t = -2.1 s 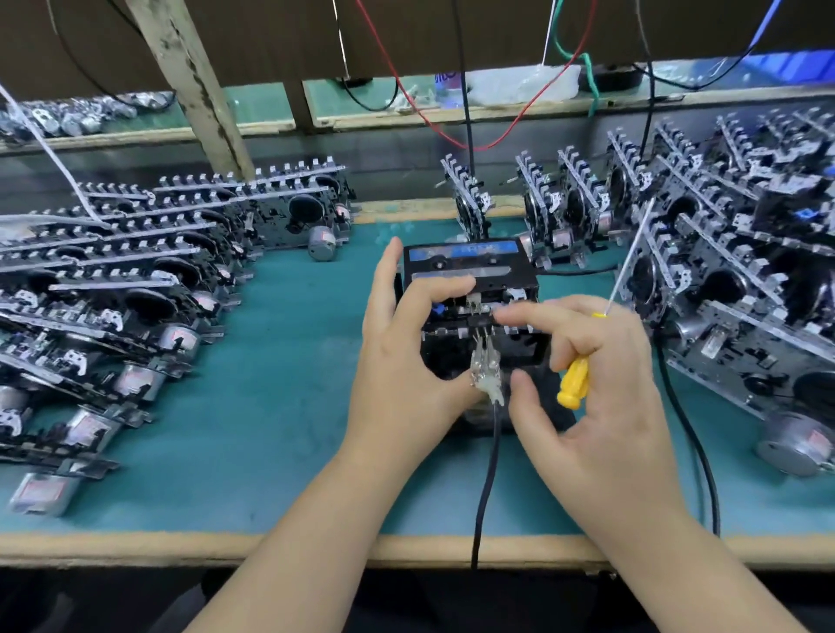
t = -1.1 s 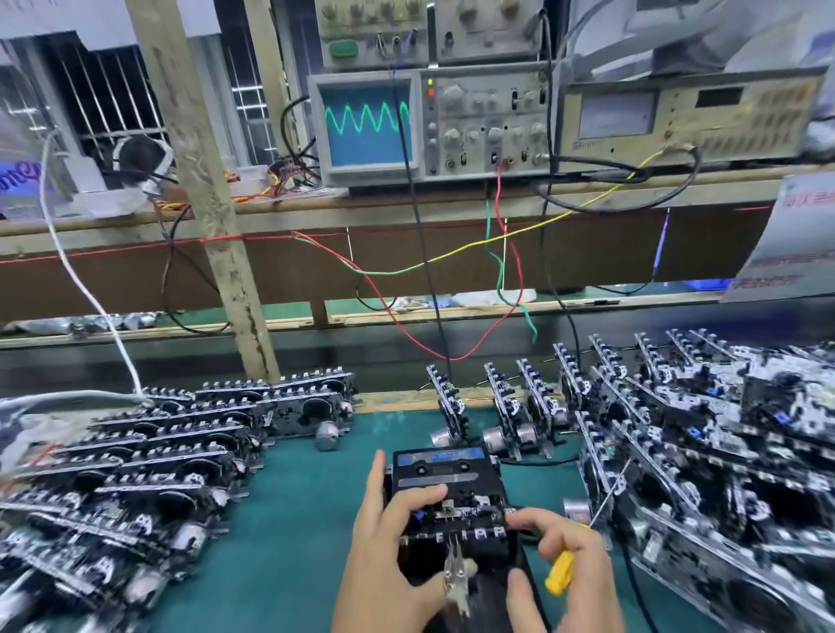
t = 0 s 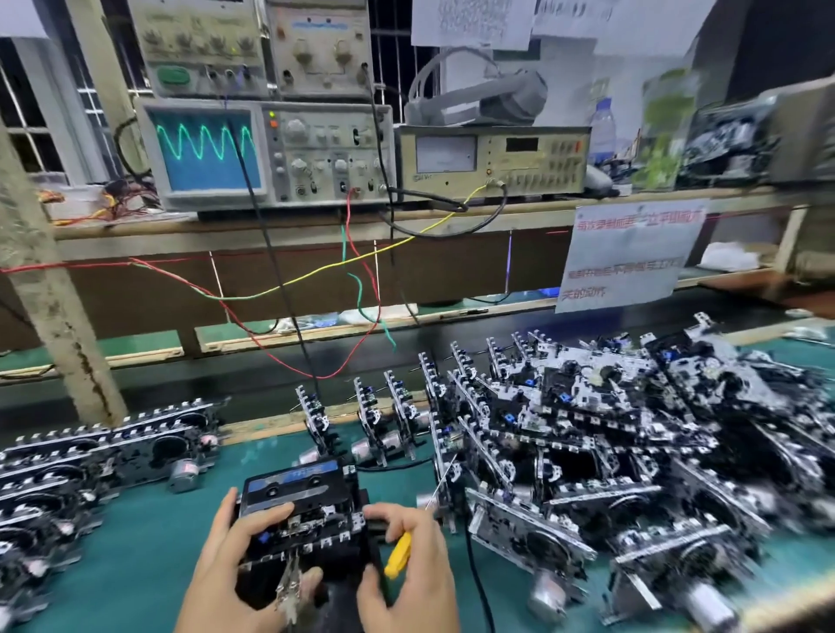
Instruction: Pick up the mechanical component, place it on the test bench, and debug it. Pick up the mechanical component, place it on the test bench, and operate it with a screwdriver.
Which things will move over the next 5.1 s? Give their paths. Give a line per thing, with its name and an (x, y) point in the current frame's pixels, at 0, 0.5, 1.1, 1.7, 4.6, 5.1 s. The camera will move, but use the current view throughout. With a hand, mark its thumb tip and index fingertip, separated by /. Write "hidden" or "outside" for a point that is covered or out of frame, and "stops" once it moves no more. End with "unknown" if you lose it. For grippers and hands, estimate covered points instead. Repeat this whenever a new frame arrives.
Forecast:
yellow-handled screwdriver: (403, 544) (401, 546) (404, 545) (404, 546) outside outside
metal cassette deck mechanism with motor: (303, 536) (304, 533) (304, 535) (303, 532) (818, 481) (779, 498)
left hand: (328, 593)/(301, 505) (324, 582)/(304, 510) (327, 580)/(299, 507) (328, 581)/(301, 507) (812, 489)/(765, 425) (755, 500)/(744, 458)
right hand: (376, 584)/(373, 542) (375, 580)/(373, 544) (371, 575)/(368, 535) (372, 579)/(366, 535) (829, 497)/outside (779, 487)/outside

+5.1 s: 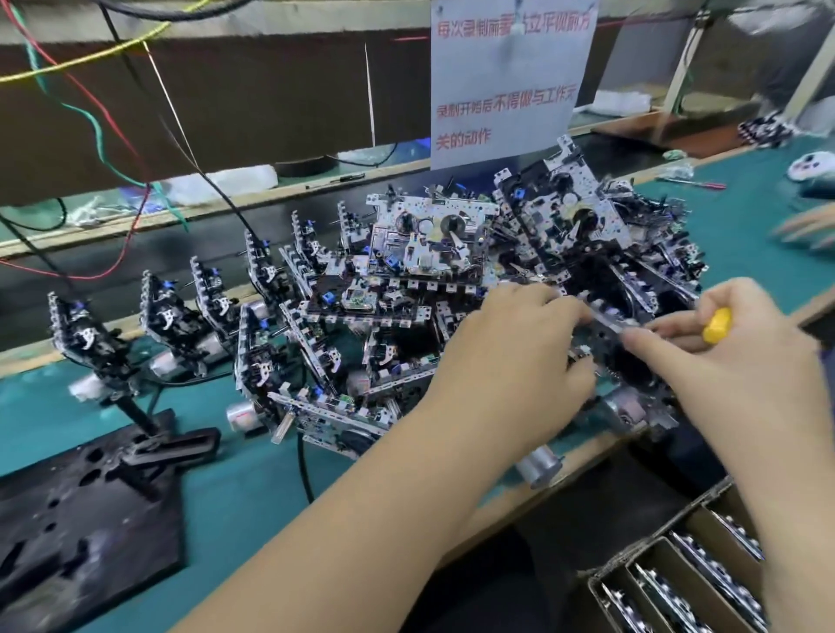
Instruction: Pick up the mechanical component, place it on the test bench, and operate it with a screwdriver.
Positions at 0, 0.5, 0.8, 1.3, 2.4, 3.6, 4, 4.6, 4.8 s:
yellow-handled screwdriver: (719, 324) hidden hidden hidden outside outside outside (68, 405) (77, 402)
metal cassette deck mechanism with motor: outside outside outside hidden outside outside outside (1, 480) (2, 478)

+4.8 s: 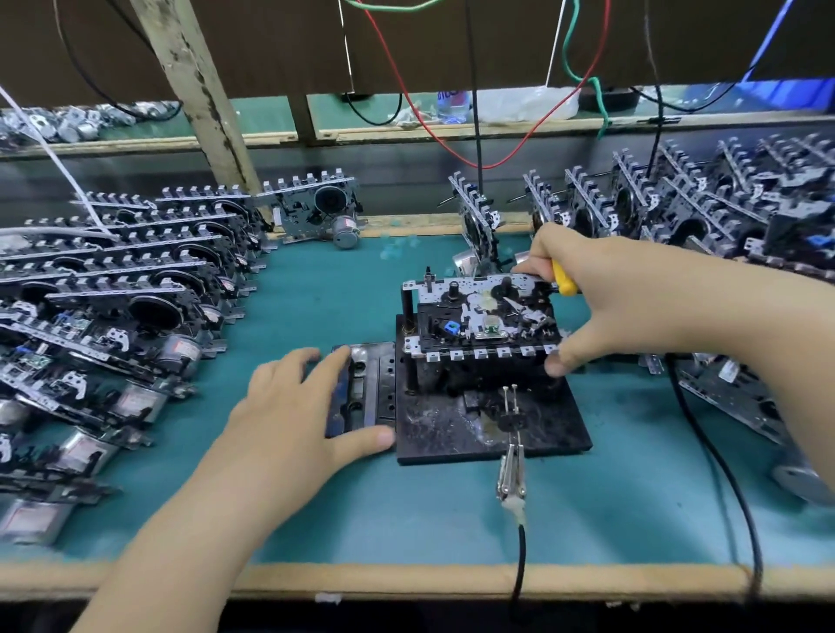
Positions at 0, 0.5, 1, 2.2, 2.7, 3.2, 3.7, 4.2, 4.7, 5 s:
yellow-handled screwdriver: (562, 274) (597, 277) (588, 252) (597, 263) (727, 169) (599, 193) (535, 214) (522, 222) (510, 233) (520, 220)
black cassette tape with blue label: (361, 392) (320, 313) (484, 281) (479, 285) stops
metal cassette deck mechanism with motor: (480, 317) (489, 316) (491, 326) (491, 326) (490, 330) stops
metal test probe clip with black cable: (511, 475) (511, 475) (511, 475) (506, 388) (502, 376) (507, 393) stops
left hand: (399, 429)/(351, 339) (329, 341)/(314, 316) (455, 309)/(476, 300) (511, 384)/(486, 313) (485, 417)/(444, 270) (506, 378)/(490, 305) (509, 377)/(484, 311) stops
right hand: (539, 380)/(548, 282) (558, 360)/(567, 292) (523, 284)/(576, 264) (532, 286)/(571, 266) (683, 138)/(665, 182) (556, 209)/(599, 157) (504, 224)/(535, 192) (486, 229)/(507, 159) (508, 210)/(473, 146) (517, 188)/(505, 156)

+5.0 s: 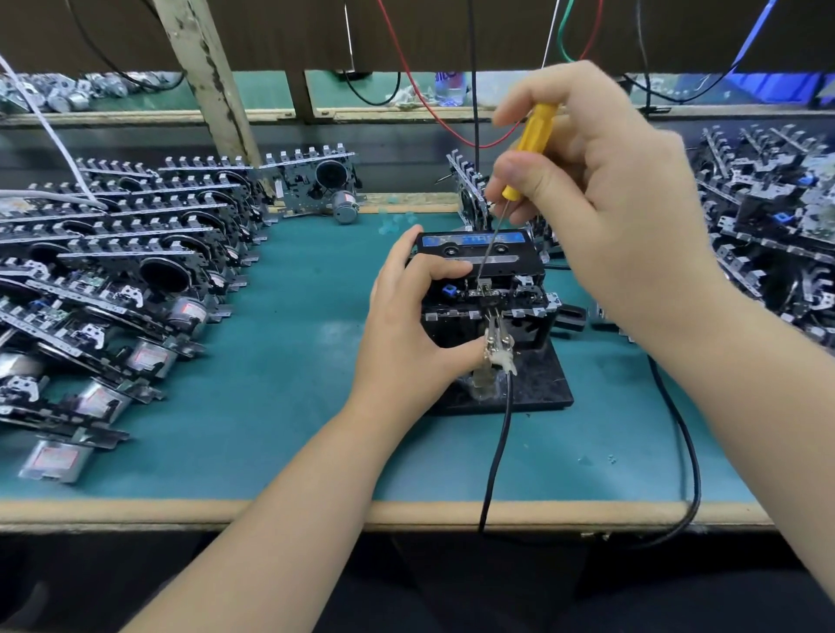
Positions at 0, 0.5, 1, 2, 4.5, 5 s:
yellow-handled screwdriver: (515, 185) (518, 199) (517, 201) (513, 186) (587, 268) (597, 286)
metal cassette deck mechanism with motor: (489, 295) (489, 295) (489, 294) (487, 293) (500, 290) (514, 288)
right hand: (513, 155)/(503, 125) (518, 167)/(515, 151) (518, 166)/(516, 153) (514, 155)/(496, 132) (538, 311)/(552, 253) (528, 319)/(558, 257)

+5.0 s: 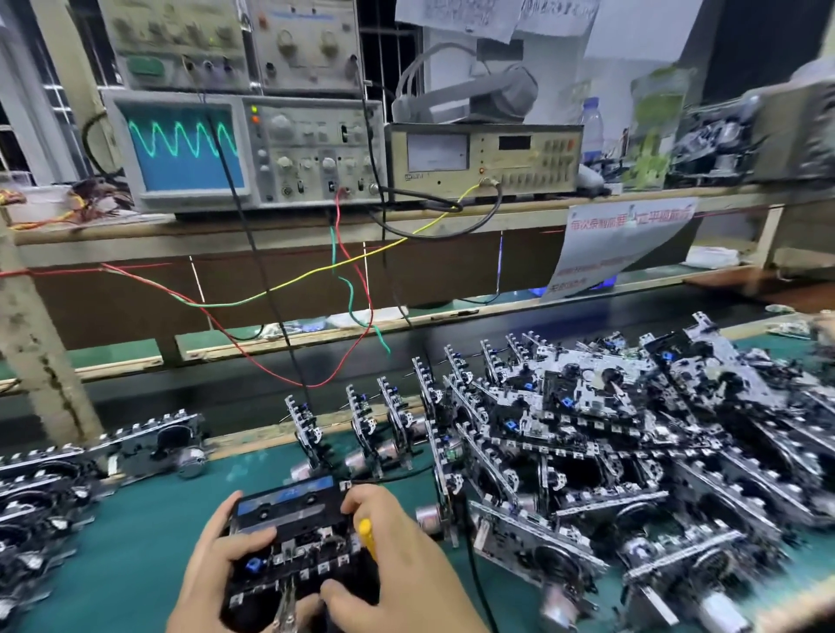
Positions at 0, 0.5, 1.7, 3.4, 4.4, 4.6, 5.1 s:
yellow-handled screwdriver: (368, 532) (363, 529) (369, 539) (324, 559) (339, 554) (333, 550) (306, 556)
black cassette tape with blue label: hidden (287, 514) hidden hidden hidden outside hidden
metal cassette deck mechanism with motor: (295, 559) (293, 560) outside outside outside outside outside
metal test probe clip with black cable: hidden (286, 627) outside stops
right hand: (310, 588)/(333, 514) (309, 584)/(335, 519) (375, 530)/(370, 535) (306, 551)/(352, 587) (340, 520)/(374, 569) (331, 512)/(363, 562) (298, 526)/(331, 540)

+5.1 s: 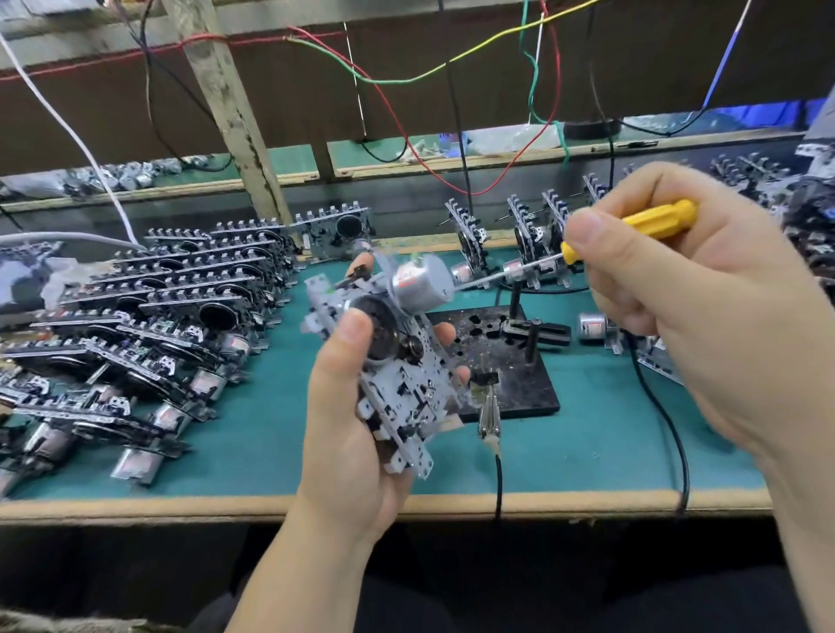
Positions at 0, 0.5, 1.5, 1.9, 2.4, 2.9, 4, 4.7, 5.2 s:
yellow-handled screwdriver: (577, 251) (555, 265) (564, 271) (572, 260) (573, 263) (669, 257) (587, 272) (554, 306) (619, 373)
black cassette tape with blue label: hidden hidden hidden hidden hidden (446, 231) (494, 286) (467, 282) (520, 338)
metal cassette deck mechanism with motor: (389, 359) (370, 347) (382, 347) (396, 359) (396, 362) (457, 265) (496, 319) (476, 315) (530, 377)
metal test probe clip with black cable: (489, 418) (489, 418) (489, 418) (489, 418) (489, 418) (489, 418) (489, 418) (482, 355) (538, 422)
left hand: (389, 323)/(428, 283) (404, 330)/(381, 262) (421, 334)/(390, 271) (383, 318)/(438, 292) (387, 324)/(433, 295) (507, 310)/(463, 174) (521, 350)/(511, 250) (490, 367)/(474, 303) (551, 436)/(530, 360)
right hand: (581, 214)/(603, 242) (564, 223)/(595, 270) (577, 250)/(586, 257) (599, 231)/(583, 231) (585, 245)/(586, 239) (695, 222)/(700, 219) (570, 258)/(556, 262) (517, 336)/(533, 305) (547, 425)/(564, 380)

